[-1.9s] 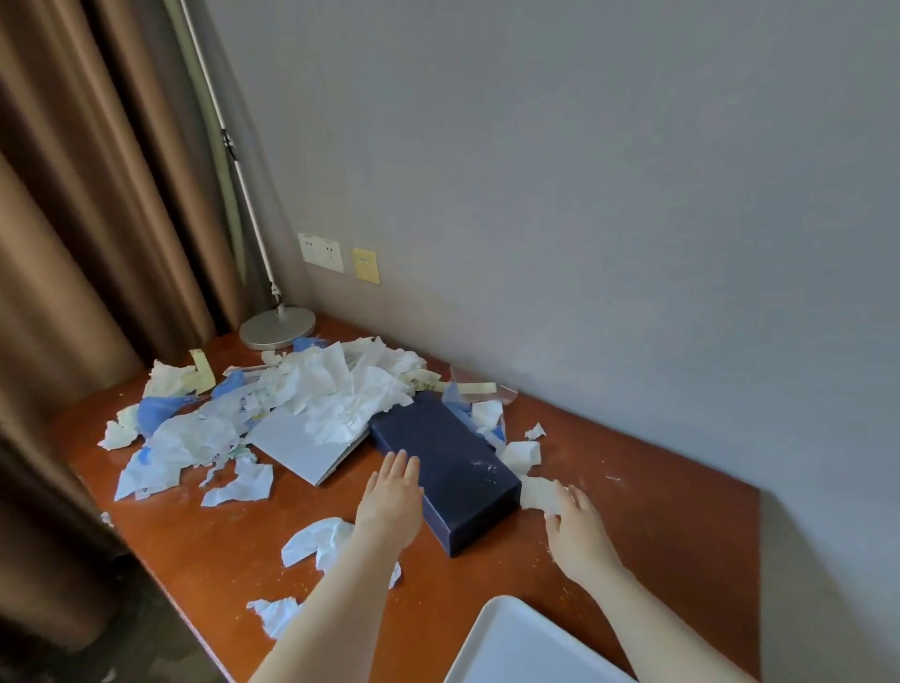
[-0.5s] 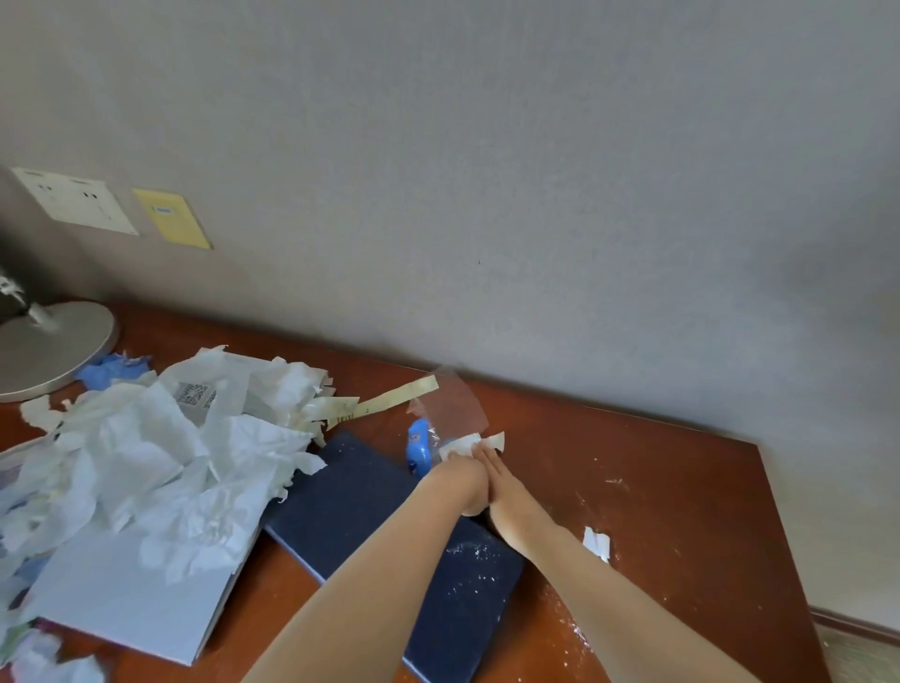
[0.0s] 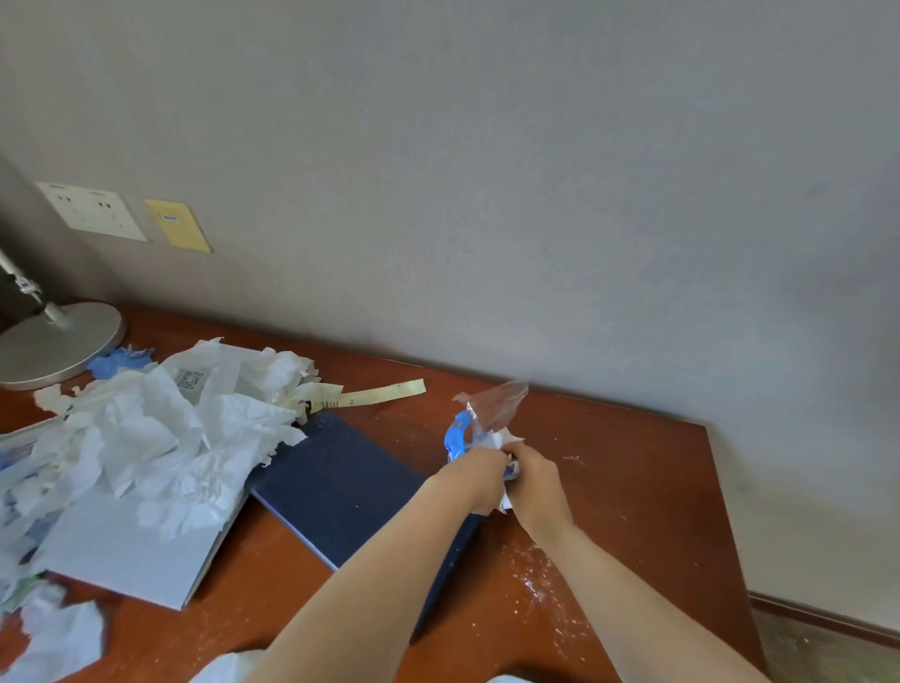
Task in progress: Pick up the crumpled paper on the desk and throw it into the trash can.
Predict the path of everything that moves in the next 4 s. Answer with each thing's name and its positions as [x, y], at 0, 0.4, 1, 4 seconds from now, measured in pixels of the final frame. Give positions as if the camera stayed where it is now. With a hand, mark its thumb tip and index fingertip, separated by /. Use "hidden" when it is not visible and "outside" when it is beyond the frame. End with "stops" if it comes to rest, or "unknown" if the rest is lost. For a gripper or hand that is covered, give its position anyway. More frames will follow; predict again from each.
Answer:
paper scraps with blue and clear plastic wrapper: [482, 437] [582, 499] outside hidden
left hand: [481, 485]/[491, 474] [564, 537]/[567, 513] outside outside
right hand: [513, 473]/[496, 469] [599, 532]/[580, 528] outside outside

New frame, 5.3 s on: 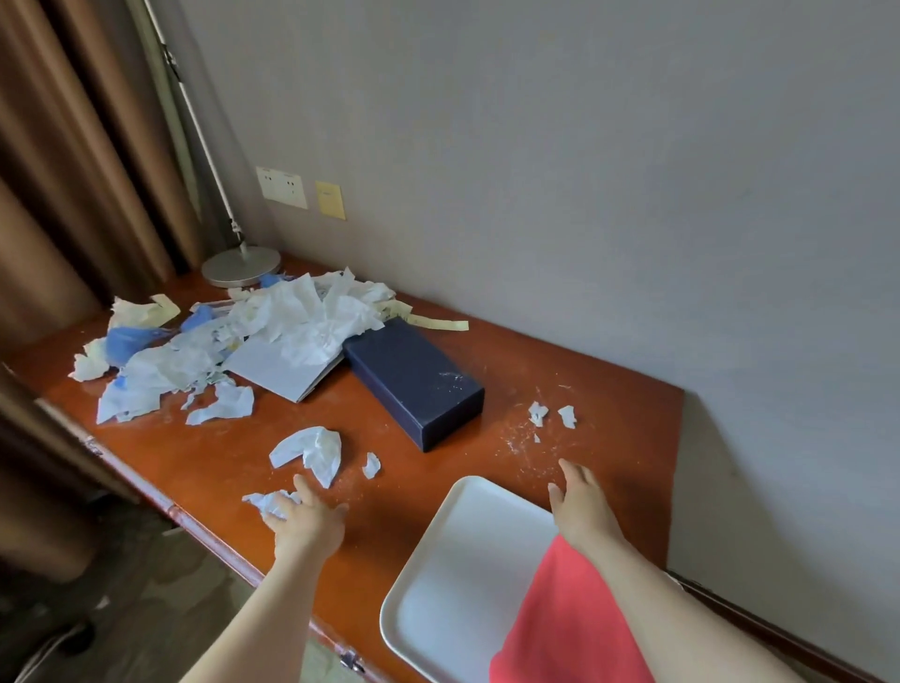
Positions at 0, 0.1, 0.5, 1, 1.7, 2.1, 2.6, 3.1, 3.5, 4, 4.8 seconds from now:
torn white tissue: [311, 452] [311, 452] [311, 452] [359, 440] [392, 463] [414, 459] [513, 469] [713, 568] outside outside outside
small white paper scraps: [551, 415] [551, 415] [551, 415] [536, 429] [525, 445] [455, 449] hidden hidden hidden hidden hidden
left hand: [341, 496]/[294, 470] [353, 483]/[297, 462] [368, 458]/[314, 433] [369, 449]/[370, 434] [381, 472]/[400, 461] [413, 458]/[431, 452] [507, 486]/[534, 502] [708, 602]/[744, 626] outside outside outside/[682, 676]
right hand: [555, 479]/[562, 454] [558, 463]/[569, 440] [532, 419]/[550, 386] [542, 427]/[535, 420] [538, 445]/[528, 443] [464, 451]/[456, 450] [542, 497]/[534, 497] [762, 615]/[741, 599] outside outside outside

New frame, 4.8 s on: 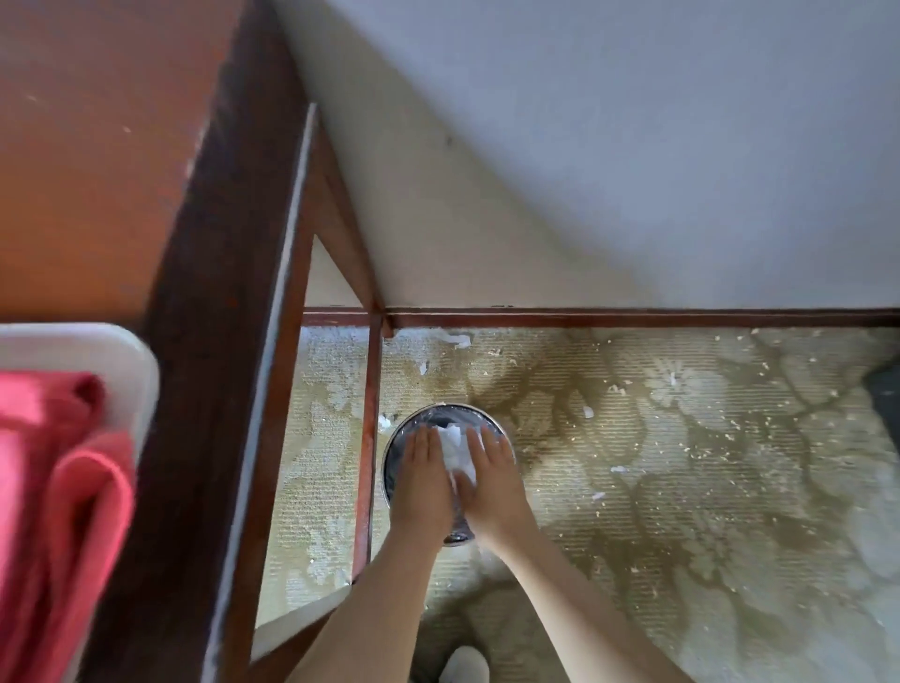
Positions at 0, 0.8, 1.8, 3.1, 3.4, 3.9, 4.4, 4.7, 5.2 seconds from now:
left hand: [446, 463]/[427, 420] outside outside outside outside outside outside outside unknown
right hand: [456, 459]/[471, 416] outside outside outside outside outside outside unknown

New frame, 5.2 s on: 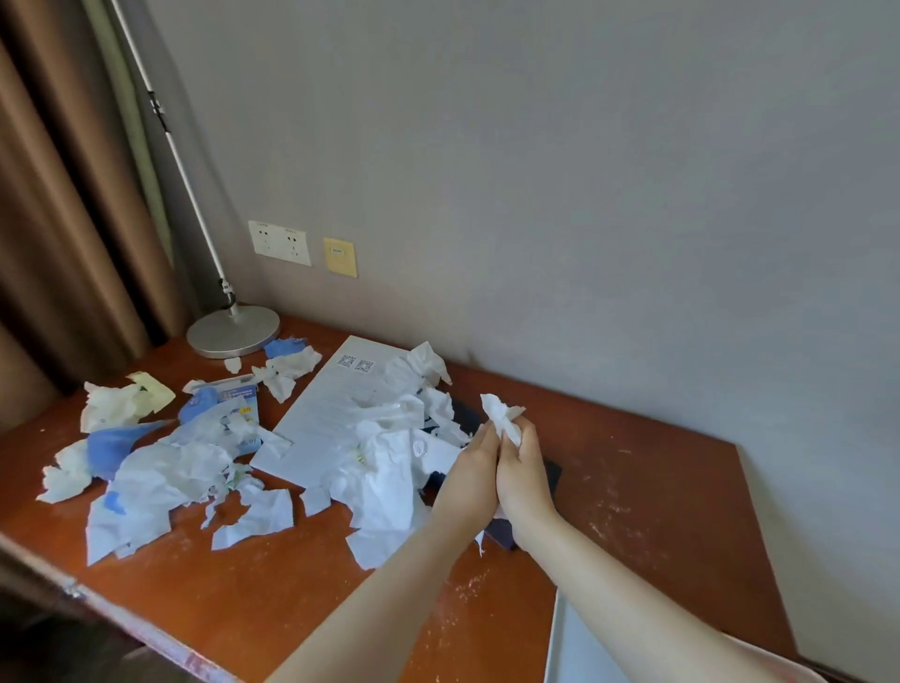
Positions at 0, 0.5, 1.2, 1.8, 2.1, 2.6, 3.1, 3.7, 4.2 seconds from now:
white paper wad with yellow strip: [499, 423] [654, 525] outside outside outside outside outside outside hidden
left hand: [507, 444]/[515, 416] [654, 542]/[677, 558] outside outside outside outside outside outside [874, 629]/[850, 564]
right hand: [503, 429]/[495, 413] [659, 530]/[639, 507] outside outside outside outside outside outside outside

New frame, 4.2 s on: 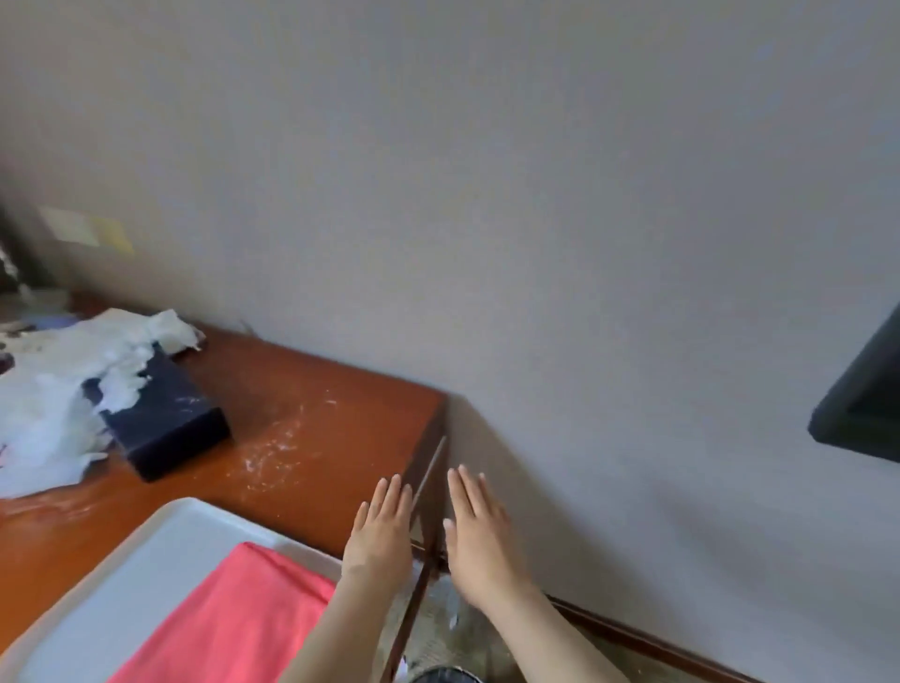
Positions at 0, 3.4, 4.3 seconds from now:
crumpled white paper wad: [42, 415] [154, 408] [434, 487]
left hand: [397, 519]/[404, 468] [148, 443]/[176, 446] [422, 523]/[438, 527]
right hand: [445, 508]/[451, 458] [158, 433]/[153, 438] [436, 523]/[425, 503]

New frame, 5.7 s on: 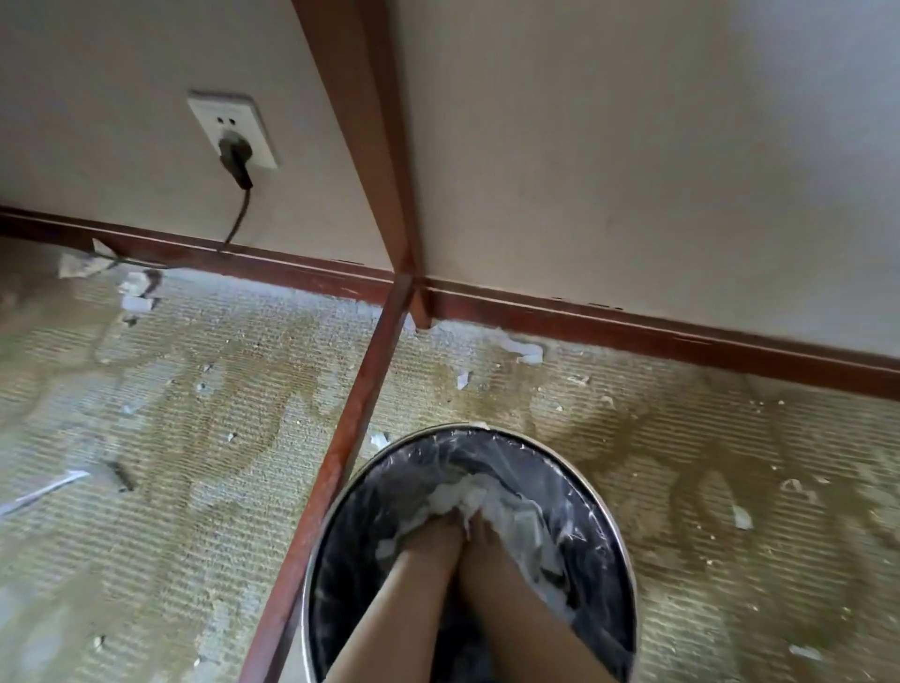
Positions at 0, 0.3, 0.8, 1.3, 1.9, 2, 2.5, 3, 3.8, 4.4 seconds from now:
left hand: [462, 518]/[458, 501] [449, 549]/[443, 508] unknown
right hand: [459, 532]/[469, 499] [473, 567]/[481, 507] unknown

